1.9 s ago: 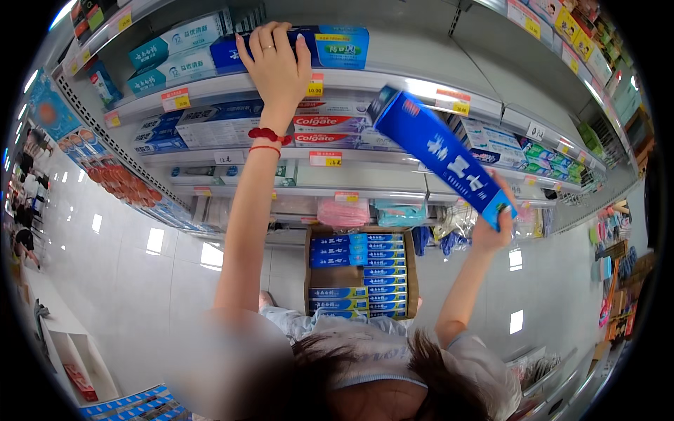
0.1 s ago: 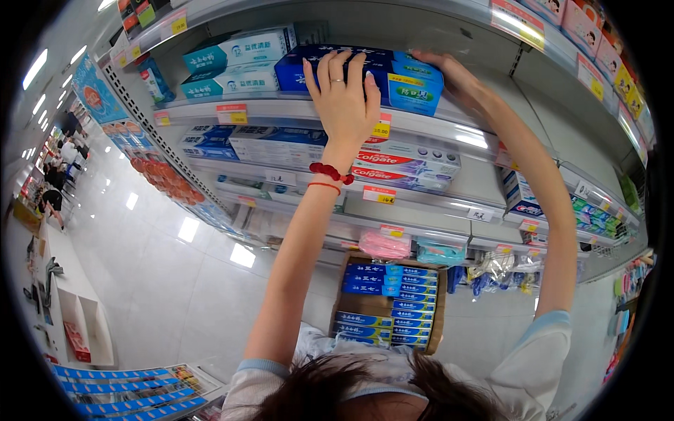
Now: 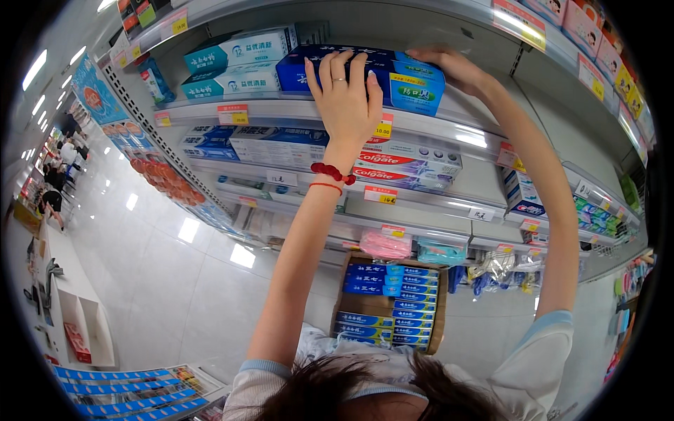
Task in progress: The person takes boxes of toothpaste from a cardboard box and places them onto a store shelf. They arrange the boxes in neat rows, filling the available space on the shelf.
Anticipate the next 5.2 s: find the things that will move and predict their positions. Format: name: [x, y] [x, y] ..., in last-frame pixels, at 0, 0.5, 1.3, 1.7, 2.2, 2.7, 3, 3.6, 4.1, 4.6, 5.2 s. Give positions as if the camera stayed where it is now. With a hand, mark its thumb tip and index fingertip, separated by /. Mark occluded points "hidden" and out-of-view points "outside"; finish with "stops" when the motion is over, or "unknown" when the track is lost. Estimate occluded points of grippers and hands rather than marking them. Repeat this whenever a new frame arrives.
dark blue Sanqi toothpaste box: [371, 288] [371, 288] [371, 288] [371, 288] [374, 291] [378, 290] [395, 302] [421, 272] [446, 224] [519, 92] [390, 42]
left hand: [371, 75]/[366, 59] [374, 75]/[365, 58] [379, 77]/[364, 61] [362, 129]/[336, 99] [351, 353]/[354, 347] [348, 320]/[343, 306] [364, 311]/[357, 280] [325, 238]/[339, 250] [360, 223]/[347, 155] [331, 68]/[334, 56] [333, 72]/[335, 58]
right hand: [411, 52]/[404, 54] [390, 59]/[389, 60] [394, 66]/[394, 56] [451, 196]/[449, 186] [389, 295]/[401, 291] [397, 293]/[408, 295] [427, 309]/[427, 307] [485, 293]/[491, 262] [508, 255]/[527, 221] [552, 155]/[571, 135] [451, 60]/[451, 39]

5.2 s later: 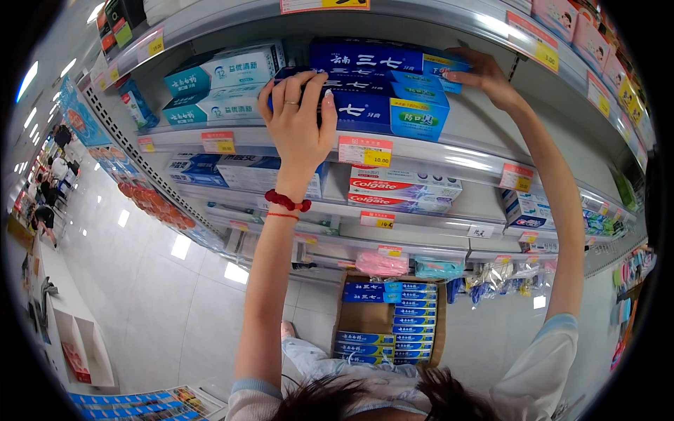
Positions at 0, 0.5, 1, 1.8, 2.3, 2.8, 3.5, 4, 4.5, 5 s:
dark blue Sanqi toothpaste box: [388, 60] [355, 63] [355, 63] hidden hidden hidden hidden hidden [357, 63] [357, 63]
dark blue Sanqi toothpaste box: [372, 297] [372, 297] [372, 297] [372, 297] [372, 297] [371, 297] [402, 306] [417, 303] [526, 219] [500, 103]
left hand: [325, 95]/[327, 79] [324, 95]/[326, 79] [326, 94]/[326, 79] [327, 93]/[328, 73] [345, 351]/[343, 349] [320, 363]/[321, 362] [366, 320]/[351, 289] [359, 303]/[351, 279] [392, 172]/[355, 107] unknown
right hand: [451, 76]/[449, 52] [447, 75]/[430, 66] [442, 73]/[420, 64] [514, 113]/[505, 75] [412, 287]/[410, 283] [388, 297]/[395, 299] [441, 310]/[431, 310] [460, 319]/[469, 289] [558, 252]/[580, 229] [533, 128]/[538, 108]

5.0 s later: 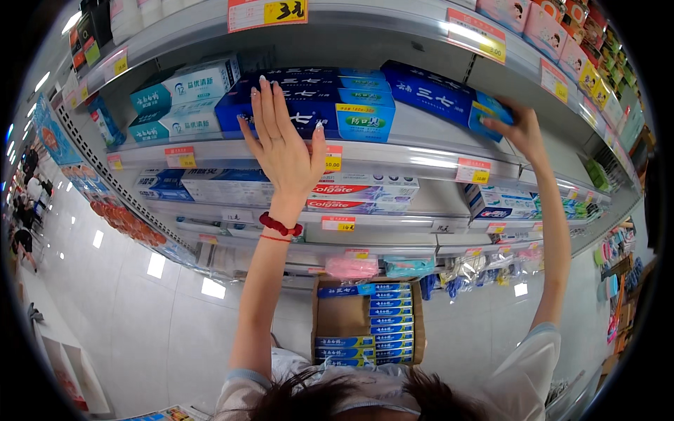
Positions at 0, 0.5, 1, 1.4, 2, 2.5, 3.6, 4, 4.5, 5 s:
dark blue Sanqi toothpaste box: [448, 99] [381, 80] [310, 63] stops
dark blue Sanqi toothpaste box: [347, 290] [347, 290] [347, 290] [347, 290] [347, 290] [347, 290] [347, 290] [346, 291] [350, 297] [377, 310]
right hand: [488, 121]/[493, 102] [429, 91]/[421, 75] [360, 60]/[357, 62] [362, 60]/[357, 65] [397, 61]/[398, 55] [414, 74]/[416, 70] [377, 308]/[383, 307] [364, 301]/[380, 284] [369, 305]/[375, 295] [424, 322]/[429, 302]

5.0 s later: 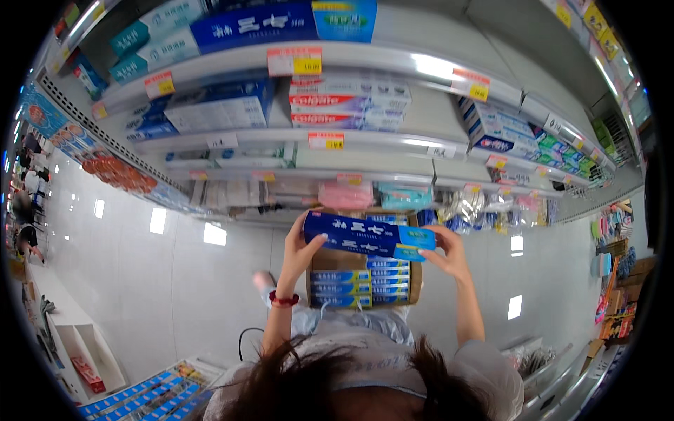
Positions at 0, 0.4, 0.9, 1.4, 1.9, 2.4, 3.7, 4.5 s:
dark blue Sanqi toothpaste box: [369, 237] [466, 147] outside outside outside outside outside hidden
left hand: [324, 236]/[318, 210] [304, 107]/[265, 50] [293, 26]/outside [298, 27]/outside [294, 31]/outside [295, 30]/outside [295, 29]/outside [347, 257]/[352, 236]
right hand: [420, 254]/[425, 232] [514, 213]/[541, 193] [504, 32]/[515, 27] outside outside outside outside [389, 264]/[386, 252]

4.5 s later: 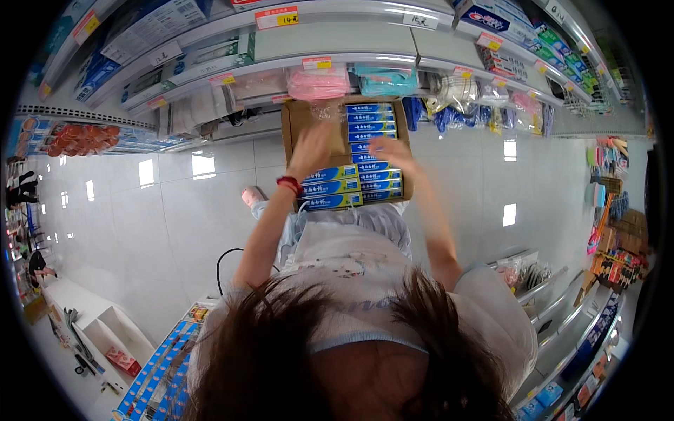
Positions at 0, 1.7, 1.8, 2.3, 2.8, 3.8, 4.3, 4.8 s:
blue and green Yunnan Baiyao toothpaste box: [329, 175] [323, 172] [327, 170] [358, 148] [373, 129] [416, 132] [408, 100] [434, 89]
left hand: [327, 150]/[329, 127] [295, 225]/[293, 223] [300, 212]/[296, 200] [328, 170]/[316, 144] [306, 161]/[292, 124] [341, 164]/[311, 99] [278, 107]/[274, 75] [269, 74]/[279, 49]
right hand: [374, 154]/[370, 141] [342, 172]/[357, 167] [348, 170]/[362, 165] [418, 139]/[407, 133] [464, 147]/[454, 119] [518, 148]/[486, 106] [510, 134]/[491, 100] [547, 157]/[526, 107]

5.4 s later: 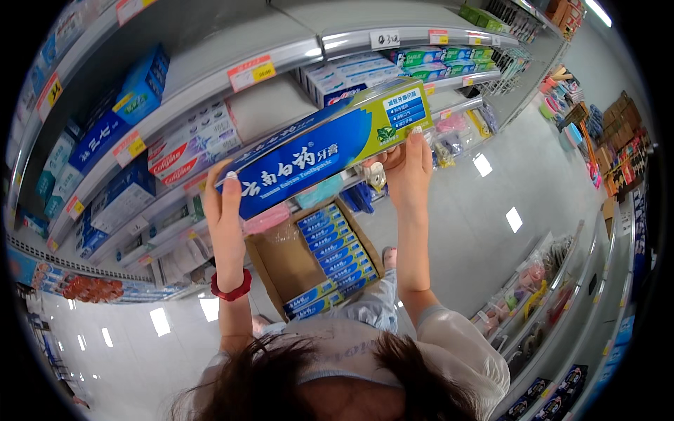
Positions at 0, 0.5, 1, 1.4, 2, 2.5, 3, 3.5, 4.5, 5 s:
blue and green Yunnan Baiyao toothpaste box: [326, 149] [393, 49] [361, 10] [362, 14] [365, 13] [374, 24] stops
blue and green Yunnan Baiyao toothpaste box: [311, 296] [311, 296] [311, 296] [311, 296] [311, 296] [311, 296] [313, 298] [306, 297] [285, 229] [311, 193]
left hand: [226, 177]/[232, 164] [340, 59]/[322, 36] [333, 3]/[319, 7] [339, 11]/[315, 10] [357, 10]/outside [270, 288]/[268, 285] [296, 320]/[296, 320] [286, 326]/[286, 323] [238, 254]/[220, 245] [240, 212]/[205, 210]
right hand: [412, 134]/[393, 126] [446, 61]/[445, 51] outside/[409, 8] outside/[403, 2] outside [335, 270]/[333, 255] [327, 287]/[338, 276] [325, 291]/[332, 280] [365, 226]/[350, 166] [401, 212]/[392, 121]

